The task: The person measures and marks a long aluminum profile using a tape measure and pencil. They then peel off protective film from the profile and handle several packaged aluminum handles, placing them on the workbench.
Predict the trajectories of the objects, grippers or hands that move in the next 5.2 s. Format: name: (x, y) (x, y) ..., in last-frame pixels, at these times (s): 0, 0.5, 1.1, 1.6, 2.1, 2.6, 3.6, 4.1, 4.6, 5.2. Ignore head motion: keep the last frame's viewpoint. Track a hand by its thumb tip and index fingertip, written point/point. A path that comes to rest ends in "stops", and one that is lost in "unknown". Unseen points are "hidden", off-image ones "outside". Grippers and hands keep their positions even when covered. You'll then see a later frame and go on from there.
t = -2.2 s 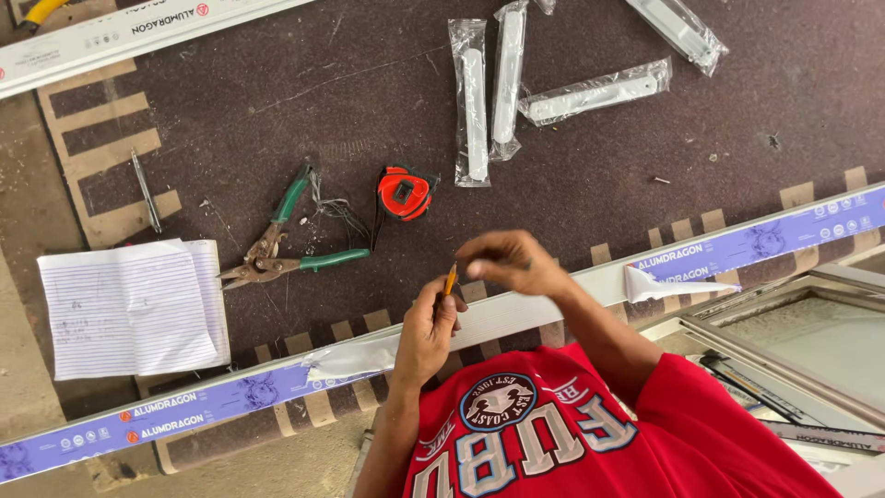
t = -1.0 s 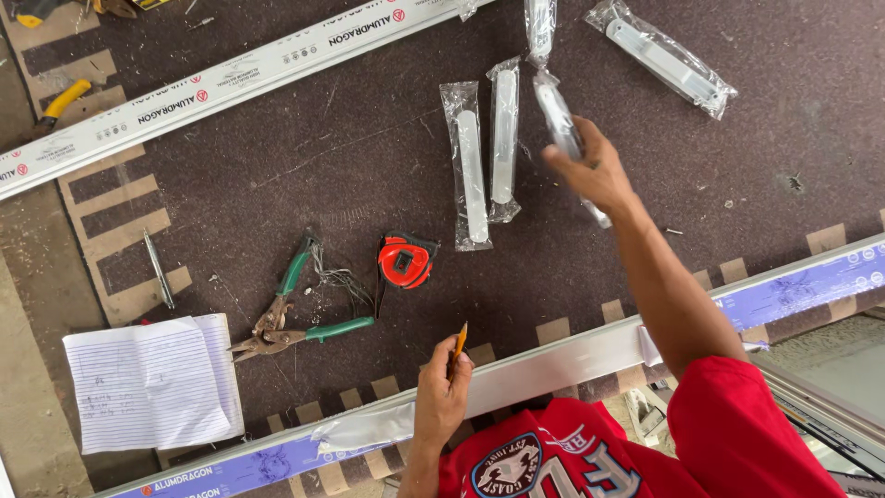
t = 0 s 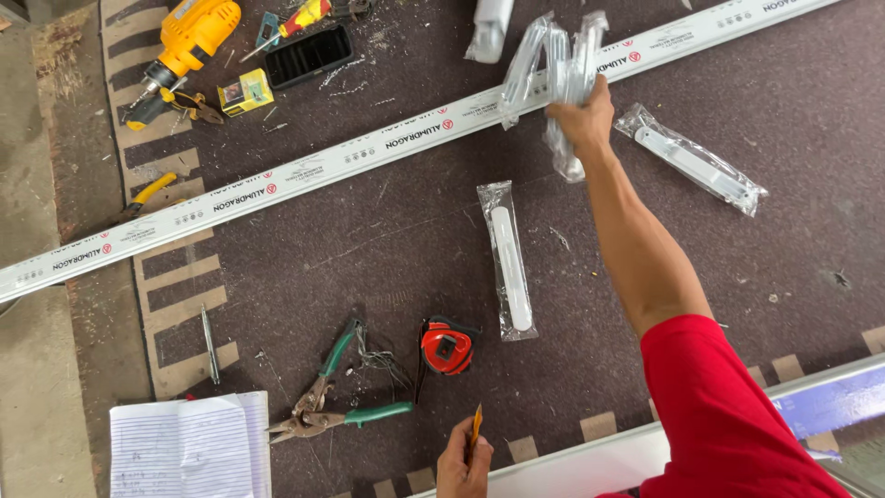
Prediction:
yellow pencil: (476, 425) (465, 436) (474, 430) (486, 427) (531, 357) (484, 313) (483, 318) (489, 317) (494, 323) (499, 334)
white handle in plastic bag: (507, 260) (507, 260) (507, 260) (507, 260) (507, 260) (502, 265) (501, 272) (504, 277) (502, 290) (509, 311)
white handle in plastic bag: (691, 160) (698, 175) (625, 207) (603, 220) (592, 246) (583, 250) (586, 247) (595, 243) (588, 253) (572, 324)
left hand: (481, 438)/(475, 420) (471, 449)/(465, 430) (482, 445)/(478, 425) (493, 439)/(488, 421) (552, 372)/(527, 348) (509, 323)/(495, 306) (512, 324)/(508, 308) (517, 323)/(507, 307) (521, 332)/(489, 305) (528, 335)/(522, 315)
right hand: (548, 109)/(589, 75) (619, 141)/(637, 105) (637, 237)/(647, 232) (610, 242)/(614, 226) (608, 242)/(603, 229) (597, 247)/(592, 233) (600, 242)/(595, 227) (606, 252)/(601, 235) (602, 265)/(604, 247) (608, 330)/(609, 315)

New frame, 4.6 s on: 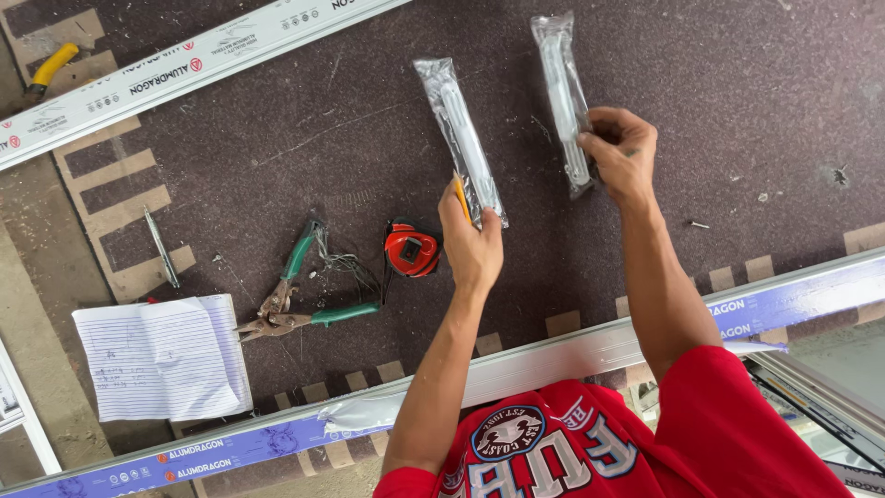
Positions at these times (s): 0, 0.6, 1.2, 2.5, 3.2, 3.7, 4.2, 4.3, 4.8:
yellow pencil: (462, 199) (462, 204) (433, 262) (409, 276) (479, 289) (455, 295) (460, 284) (458, 289) (446, 311)
white handle in plastic bag: (460, 142) (462, 140) (448, 140) (442, 100) stops
white handle in plastic bag: (563, 105) (531, 170) (494, 149) stops
left hand: (489, 209)/(457, 181) (493, 204)/(489, 184) (429, 266)/(442, 242) (406, 260)/(412, 228) (479, 296)/(486, 291) (453, 301)/(465, 290) (460, 290)/(471, 278) (457, 291)/(468, 279) (434, 294)/(450, 282)
right hand: (583, 138)/(586, 117) (580, 203)/(582, 186) (464, 213)/(461, 162) (611, 170)/(626, 145) (487, 283)/(486, 279) (537, 274)/(537, 260) (534, 280)/(533, 267) stops

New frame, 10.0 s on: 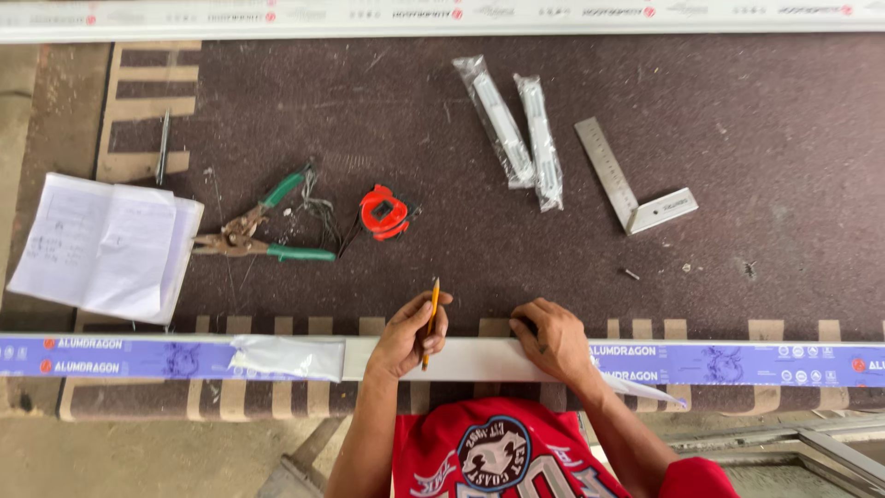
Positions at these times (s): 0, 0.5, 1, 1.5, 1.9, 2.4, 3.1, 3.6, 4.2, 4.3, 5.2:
yellow pencil: (431, 321) (430, 326) (430, 326) (428, 327) (429, 327) (428, 326) (483, 265) stops
white handle in plastic bag: (539, 142) (539, 142) (539, 142) (539, 142) (539, 142) (539, 142) (539, 142) (569, 157) (575, 143) (577, 143) (567, 142)
left hand: (427, 303)/(446, 299) (426, 306)/(446, 304) (425, 307)/(444, 304) (423, 306)/(444, 304) (424, 306)/(444, 304) (423, 302)/(439, 297) (463, 285)/(454, 273) (455, 284)/(453, 278) stops
right hand: (515, 321)/(517, 316) (516, 326)/(518, 320) (515, 327)/(517, 321) (515, 326)/(517, 320) (516, 326)/(518, 321) (516, 330)/(517, 326) (539, 237)/(552, 207) (600, 200)/(591, 174) (595, 204)/(588, 176) (595, 204)/(589, 177) (587, 200)/(580, 178)

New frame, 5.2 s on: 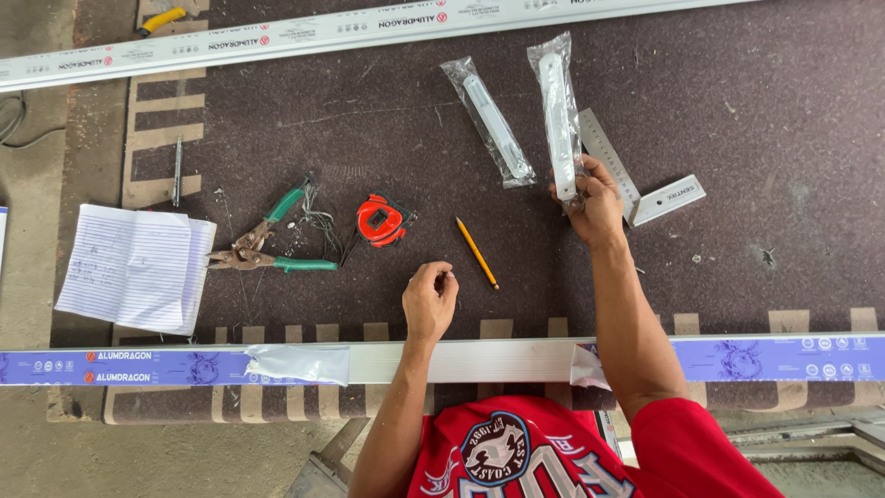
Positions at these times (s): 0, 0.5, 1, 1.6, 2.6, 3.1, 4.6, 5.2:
white handle in plastic bag: (557, 122) (548, 142) (549, 141) (545, 128) (542, 127) (542, 130) (549, 139) (551, 140)
right hand: (580, 180)/(572, 158) (578, 177)/(567, 156) (561, 178)/(565, 157) (557, 181)/(560, 158) (554, 184)/(555, 163) (554, 184)/(554, 164) (591, 191)/(587, 162) (592, 192)/(587, 164)

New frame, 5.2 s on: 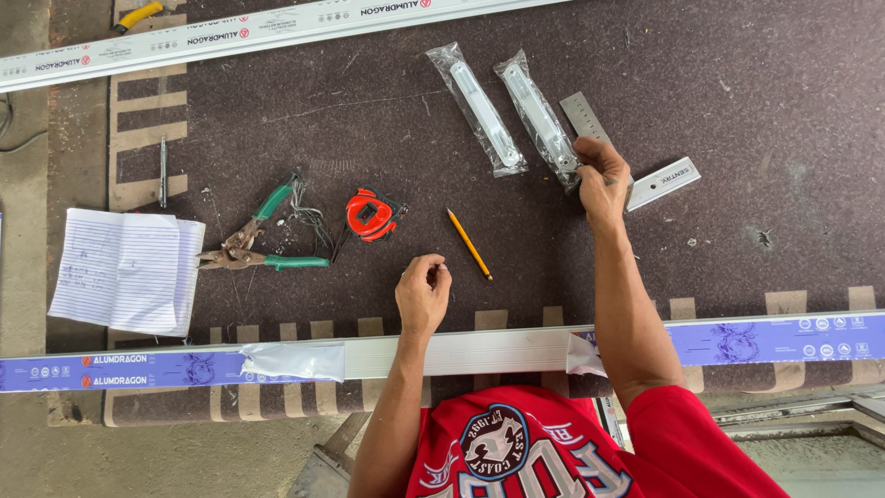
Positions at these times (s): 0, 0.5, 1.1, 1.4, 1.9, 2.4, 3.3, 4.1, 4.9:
white handle in plastic bag: (477, 109) (477, 109) (477, 109) (477, 109) (468, 106) (487, 158) stops
white handle in plastic bag: (539, 119) (535, 120) (533, 121) (532, 120) (537, 125) (534, 121) (564, 102) (549, 130) (551, 136)
right hand: (583, 171)/(577, 142) (582, 170)/(576, 141) (579, 165)/(574, 137) (558, 169)/(573, 136) (486, 193)/(498, 156) (545, 177)/(555, 141) (570, 166)/(567, 149) (577, 160)/(563, 152) (562, 173)/(569, 155)

